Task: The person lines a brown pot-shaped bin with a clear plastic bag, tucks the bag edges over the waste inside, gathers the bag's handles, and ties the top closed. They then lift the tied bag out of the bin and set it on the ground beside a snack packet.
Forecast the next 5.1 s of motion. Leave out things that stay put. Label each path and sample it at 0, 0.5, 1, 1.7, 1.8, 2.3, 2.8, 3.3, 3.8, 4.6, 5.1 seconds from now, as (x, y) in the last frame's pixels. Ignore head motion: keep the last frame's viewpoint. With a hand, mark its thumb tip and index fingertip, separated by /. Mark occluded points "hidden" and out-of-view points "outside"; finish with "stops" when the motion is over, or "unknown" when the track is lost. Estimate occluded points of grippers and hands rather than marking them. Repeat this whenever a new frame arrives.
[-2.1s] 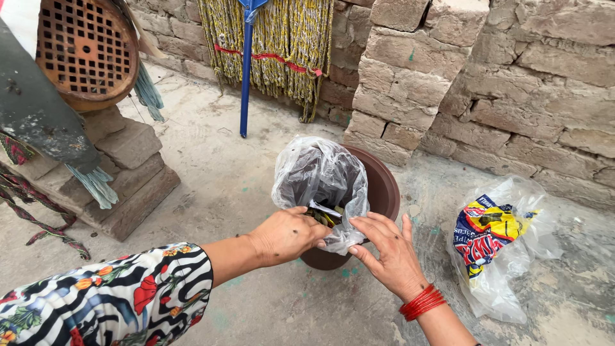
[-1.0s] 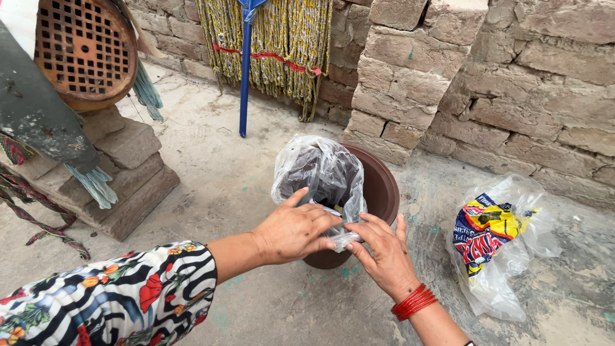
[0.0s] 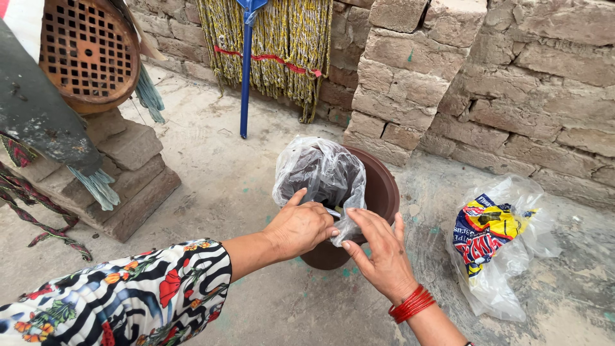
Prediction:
clear plastic bin bag: (321, 185) (321, 185) (324, 187) (319, 187) (320, 188) (326, 192) (327, 194) (335, 199) (341, 201) stops
left hand: (335, 233)/(323, 229) (316, 253)/(326, 221) (295, 234)/(302, 220) (315, 246)/(314, 230) (324, 248)/(319, 233) (310, 245)/(314, 223) (298, 231)/(301, 219) (328, 255)/(321, 239) (309, 242)/(311, 224) (295, 238)/(299, 214) (294, 237)/(295, 217)
right hand: (344, 243)/(349, 212) (342, 248)/(342, 234) (343, 248)/(342, 235) (365, 241)/(358, 231) (373, 238)/(365, 228) (381, 237)/(374, 224) (389, 239)/(371, 219) (354, 253)/(347, 233) (353, 247)/(348, 241) (371, 229)/(373, 229) (341, 258)/(347, 237)

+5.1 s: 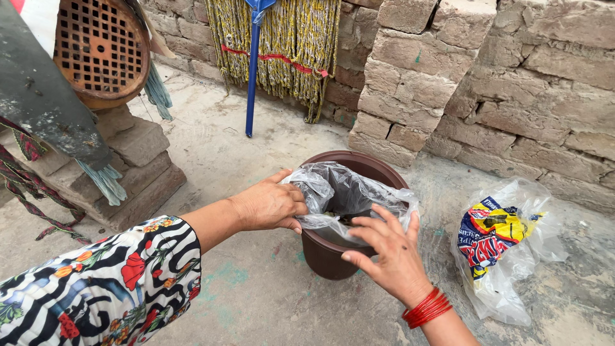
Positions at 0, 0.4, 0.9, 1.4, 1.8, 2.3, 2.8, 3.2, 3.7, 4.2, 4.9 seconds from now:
left hand: (298, 236)/(299, 216) (300, 238)/(298, 216) (315, 249)/(309, 226) (299, 247)/(326, 215) (296, 232)/(311, 221) (299, 223)/(313, 219) (302, 252)/(330, 204) (300, 226)/(323, 210) (290, 225)/(313, 212) (295, 221)/(309, 219) (325, 250)/(342, 207)
right hand: (345, 258)/(351, 237) (348, 260)/(354, 246) (369, 250)/(370, 237) (375, 247)/(376, 227) (354, 246)/(350, 226) (344, 252)/(343, 224) (350, 235)/(353, 238) (357, 230)/(357, 226) (336, 252)/(322, 228) (351, 249)/(329, 235) (383, 241)/(368, 229)

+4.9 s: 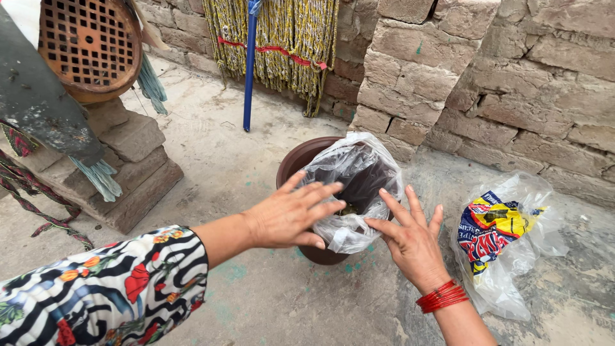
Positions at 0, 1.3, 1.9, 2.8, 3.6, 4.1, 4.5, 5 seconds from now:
clear plastic bin bag: (352, 191) (352, 188) (354, 187) (349, 191) (355, 191) (359, 194) (361, 196) (363, 201)
left hand: (324, 246)/(341, 202) (331, 248)/(340, 218) (333, 243)/(331, 223) (289, 192)/(290, 186) (294, 204)/(294, 206) (306, 214)/(296, 213) (314, 154)/(314, 151) (327, 156)/(328, 143)
right hand: (383, 236)/(367, 224) (359, 234)/(363, 231) (348, 237)/(355, 207) (342, 254)/(342, 236) (386, 250)/(379, 236) (393, 254)/(384, 229) (412, 211)/(414, 195) (416, 204)/(428, 188)

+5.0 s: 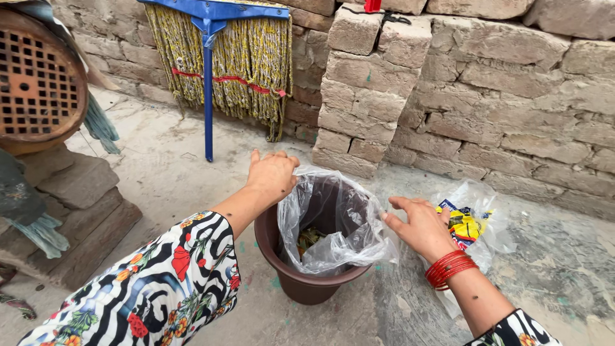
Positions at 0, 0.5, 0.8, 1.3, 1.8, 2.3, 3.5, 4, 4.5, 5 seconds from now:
left hand: (294, 180)/(294, 167) (287, 181)/(291, 166) (289, 181)/(293, 168) (283, 184)/(287, 172) (276, 190)/(280, 173) (277, 187)/(281, 181) (275, 204)/(296, 194) (268, 201)/(279, 192) (286, 199)/(290, 183) (292, 195)/(290, 186)
right hand: (383, 218)/(392, 202) (375, 223)/(387, 203) (378, 220)/(387, 201) (377, 224)/(385, 200) (376, 226)/(381, 200) (382, 262)/(368, 219) (388, 235)/(387, 222) (387, 229)/(394, 224) (384, 231)/(389, 215) (399, 234)/(383, 206)

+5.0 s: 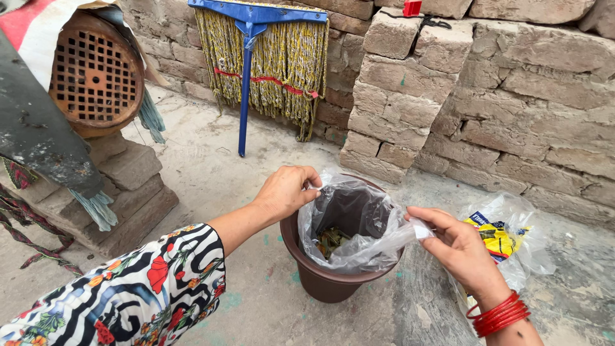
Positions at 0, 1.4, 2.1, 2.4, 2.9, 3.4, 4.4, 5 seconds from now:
left hand: (316, 194)/(315, 185) (281, 181)/(307, 158) (290, 177)/(293, 169) (291, 174)/(305, 170) (286, 162)/(299, 163) (288, 189)/(296, 176) (298, 193)/(286, 190) (299, 185)/(303, 175)
right hand: (422, 242)/(407, 212) (441, 229)/(434, 216) (427, 228)/(437, 218) (434, 227)/(430, 224) (456, 201)/(449, 199) (433, 221)/(427, 218) (418, 230)/(421, 226) (422, 225)/(420, 225)

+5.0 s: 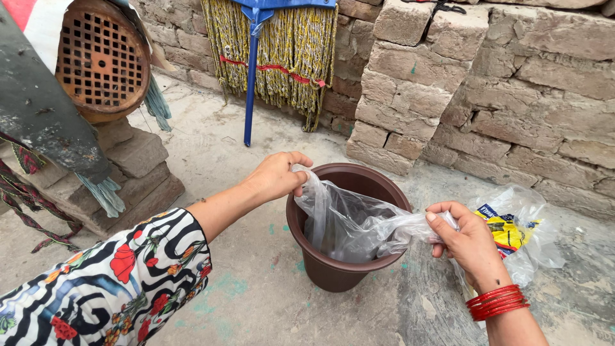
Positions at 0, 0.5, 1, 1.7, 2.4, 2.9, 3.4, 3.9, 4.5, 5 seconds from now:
left hand: (305, 175)/(310, 165) (305, 177)/(317, 172) (307, 185)/(315, 166) (306, 194)/(319, 184) (313, 183)/(310, 181) (303, 180)/(311, 180) (310, 190)/(320, 184) (309, 188)/(319, 175) (313, 184)/(311, 181) (305, 183)/(309, 179)
right hand: (429, 217)/(427, 217) (443, 210)/(428, 209) (432, 220)/(426, 205) (423, 225)/(430, 209) (422, 222)/(432, 215) (439, 215)/(429, 206) (443, 216)/(427, 207) (430, 222)/(427, 200) (430, 214)/(430, 208) (433, 215)/(434, 210)

